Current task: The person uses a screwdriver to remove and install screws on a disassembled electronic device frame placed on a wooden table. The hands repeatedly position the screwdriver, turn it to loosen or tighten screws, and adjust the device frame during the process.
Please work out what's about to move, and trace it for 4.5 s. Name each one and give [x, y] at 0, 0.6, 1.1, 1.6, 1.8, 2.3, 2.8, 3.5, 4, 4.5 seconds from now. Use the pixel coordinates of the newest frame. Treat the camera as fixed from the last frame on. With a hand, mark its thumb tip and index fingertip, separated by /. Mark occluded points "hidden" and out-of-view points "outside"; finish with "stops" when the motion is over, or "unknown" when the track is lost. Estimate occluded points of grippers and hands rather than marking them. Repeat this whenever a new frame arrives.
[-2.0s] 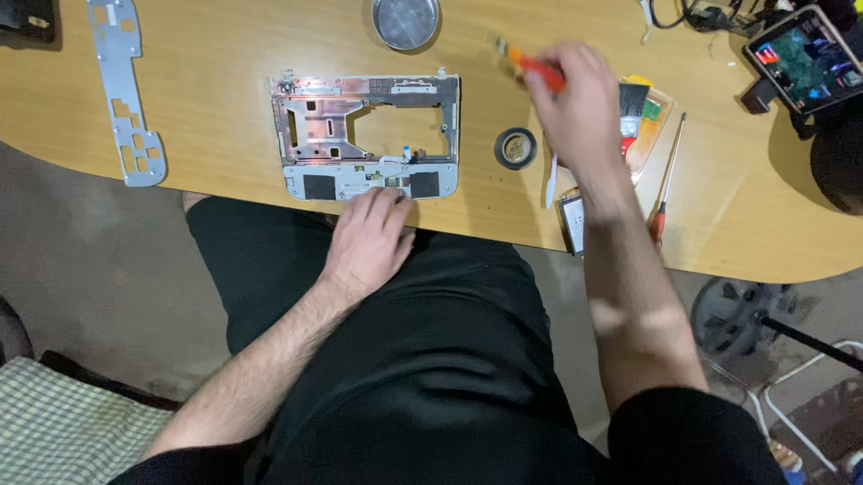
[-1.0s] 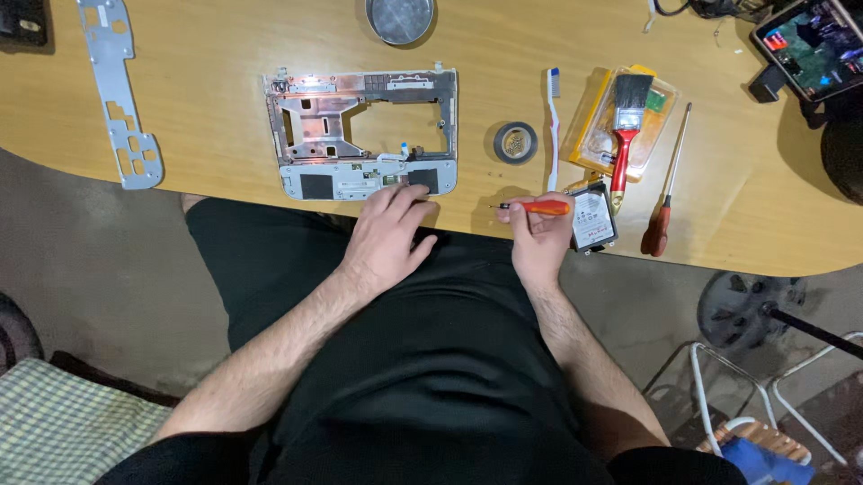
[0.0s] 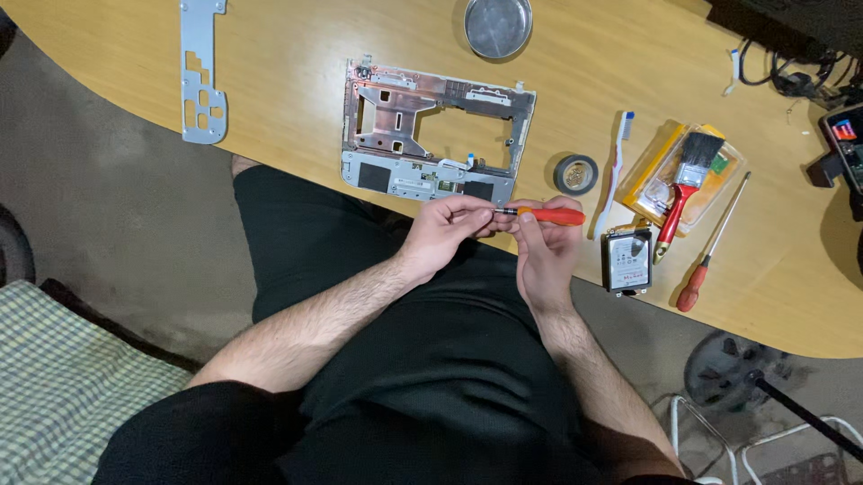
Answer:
small orange-handled screwdriver: [541, 214] [540, 222] [536, 229] [550, 218] [540, 218] [501, 195] [499, 190] [484, 188] [483, 192] [478, 196]
left hand: [493, 214]/[499, 203] [488, 220]/[489, 208] [484, 224]/[489, 211] [476, 238]/[485, 214] [444, 227]/[439, 214] [433, 240]/[444, 202] [411, 253]/[404, 239] [437, 242]/[442, 205] stops
right hand: [527, 213]/[547, 206] [519, 218]/[546, 213] [509, 224]/[537, 220] [531, 213]/[554, 207] [521, 214]/[542, 206] [479, 195]/[500, 182] [477, 192]/[496, 180] [462, 188]/[484, 178] [461, 191]/[481, 180] [454, 195]/[475, 187]

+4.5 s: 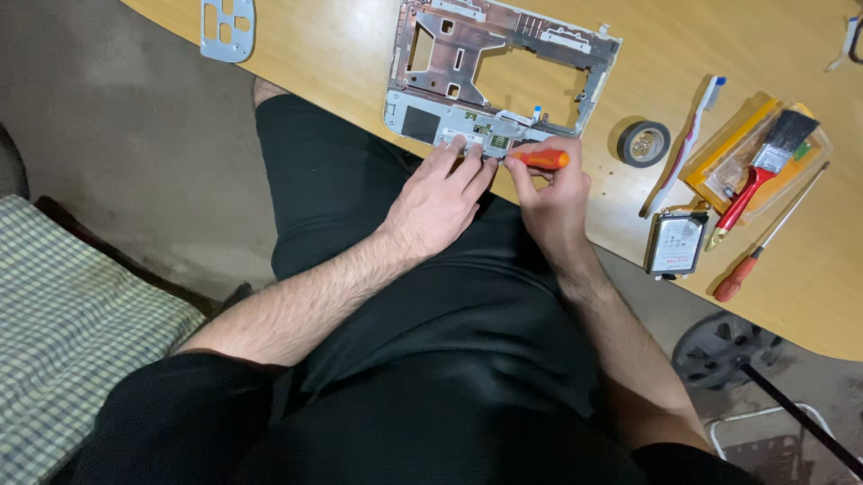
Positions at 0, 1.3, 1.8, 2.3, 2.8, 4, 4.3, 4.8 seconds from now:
small orange-handled screwdriver: [538, 159] [496, 160] [496, 161] [494, 166] [493, 166] [504, 164] [498, 163] [496, 162]
right hand: [511, 154]/[537, 148] [494, 152]/[515, 158] [493, 155]/[503, 158] [501, 159]/[531, 175] [500, 156]/[529, 173] [516, 163]/[527, 165] [503, 159]/[532, 164] [503, 156]/[530, 135]

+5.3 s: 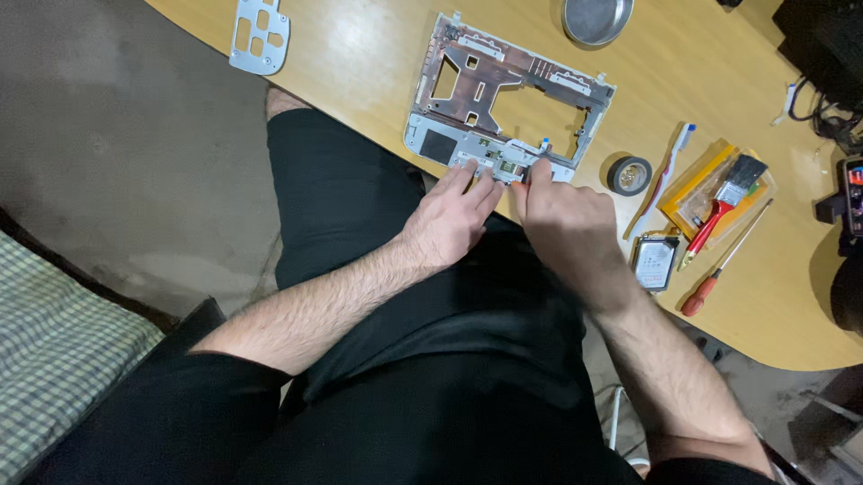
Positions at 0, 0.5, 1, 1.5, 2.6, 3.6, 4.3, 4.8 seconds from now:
small orange-handled screwdriver: [516, 185] [521, 185] [535, 204] [595, 264] [622, 265] [549, 218] stops
left hand: [480, 230]/[499, 185] [480, 230]/[498, 186] [481, 231]/[500, 184] [491, 230]/[511, 183] [488, 233]/[500, 202] [494, 206]/[504, 184] [496, 207]/[502, 206] [493, 206]/[499, 207]
right hand: [523, 185]/[542, 185] [515, 183]/[545, 175] [528, 204]/[538, 199] [605, 251]/[588, 260] [601, 238]/[621, 254] [527, 208]/[539, 207] stops

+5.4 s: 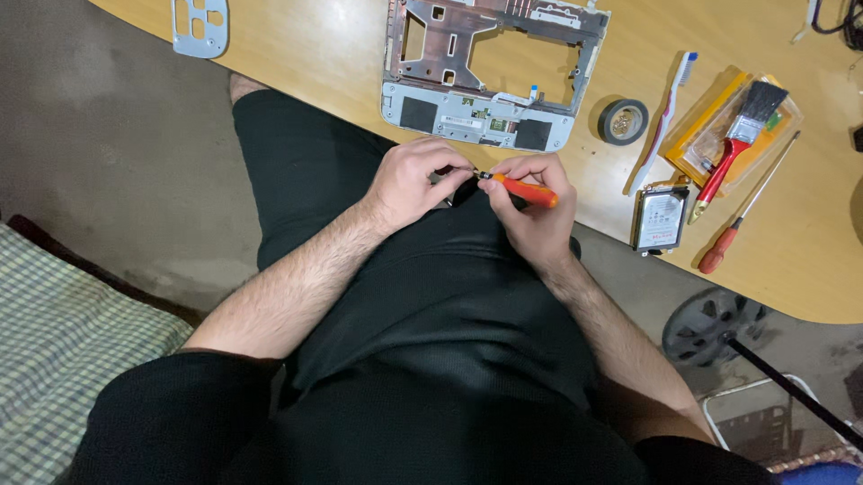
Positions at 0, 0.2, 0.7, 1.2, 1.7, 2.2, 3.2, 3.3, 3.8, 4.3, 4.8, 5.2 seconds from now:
small orange-handled screwdriver: [520, 190] [518, 190] [513, 188] [502, 147] [499, 137] [497, 137] [497, 137] [499, 137] [500, 134] [504, 130] stops
left hand: [468, 168]/[472, 170] [468, 168]/[471, 171] [468, 175]/[466, 173] [433, 166]/[430, 145] [436, 175]/[443, 136] [435, 180]/[446, 140] [434, 179]/[446, 142] [435, 178]/[446, 140] [435, 179]/[446, 142] [435, 172]/[443, 138] [434, 170]/[441, 138] [437, 147]/[436, 127]
right hand: [487, 180]/[511, 179] [487, 181]/[509, 178] [485, 179]/[502, 178] [474, 137]/[495, 136] [470, 129]/[489, 129] [472, 130]/[489, 129] [472, 128]/[489, 129] [472, 128]/[489, 128] [474, 127]/[489, 126] [474, 126]/[486, 125] stops

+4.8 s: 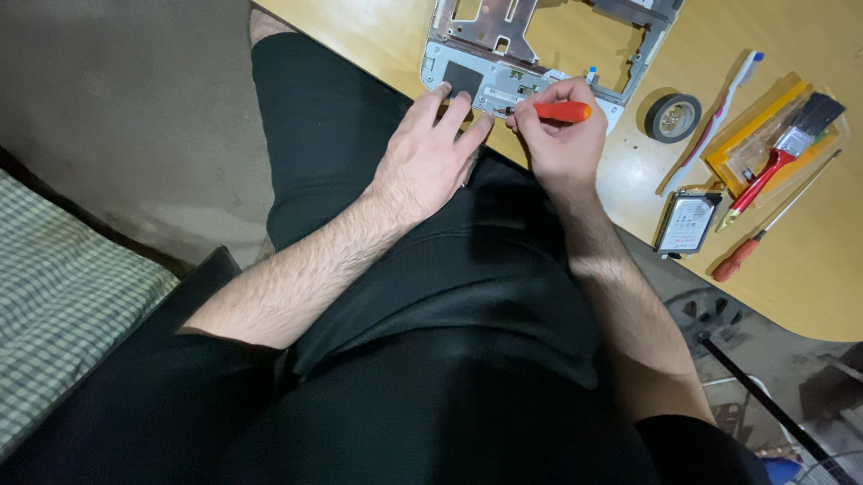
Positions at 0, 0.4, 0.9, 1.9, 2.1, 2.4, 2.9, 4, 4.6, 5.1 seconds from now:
left hand: [471, 147]/[486, 113] [479, 122]/[481, 100] [482, 113]/[483, 93] [485, 113]/[484, 94] [485, 112]/[484, 93] [484, 113]/[484, 93] [483, 114]/[484, 94] [473, 149]/[486, 119] [479, 146]/[487, 114] [472, 144]/[490, 112]

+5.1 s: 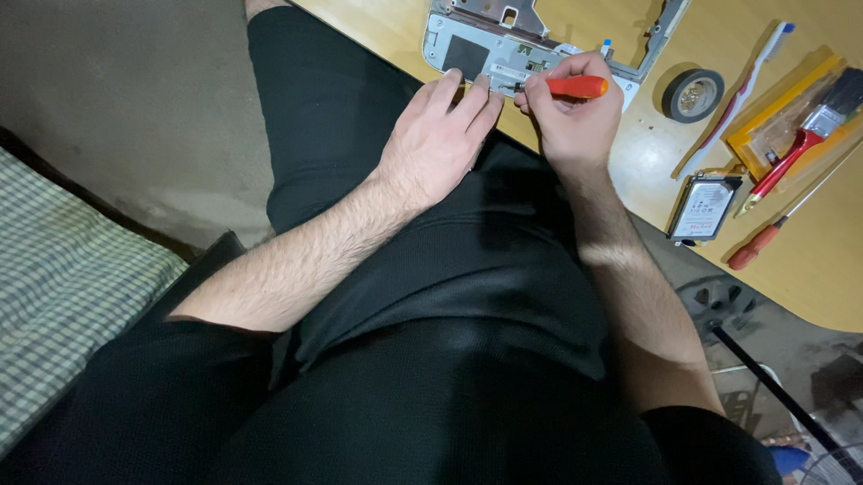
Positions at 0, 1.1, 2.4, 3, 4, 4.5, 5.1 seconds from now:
small orange-handled screwdriver: [568, 86] [562, 90] [506, 97] stops
left hand: [477, 125]/[496, 91] [479, 116]/[492, 86] [473, 123]/[489, 93] [477, 124]/[489, 89] [492, 130]/[493, 99] stops
right hand: [530, 76]/[548, 79] [527, 79]/[547, 81] [500, 88]/[534, 86] [501, 82]/[542, 104] [494, 101]/[521, 82] [523, 89]/[559, 94] [524, 89]/[553, 98]

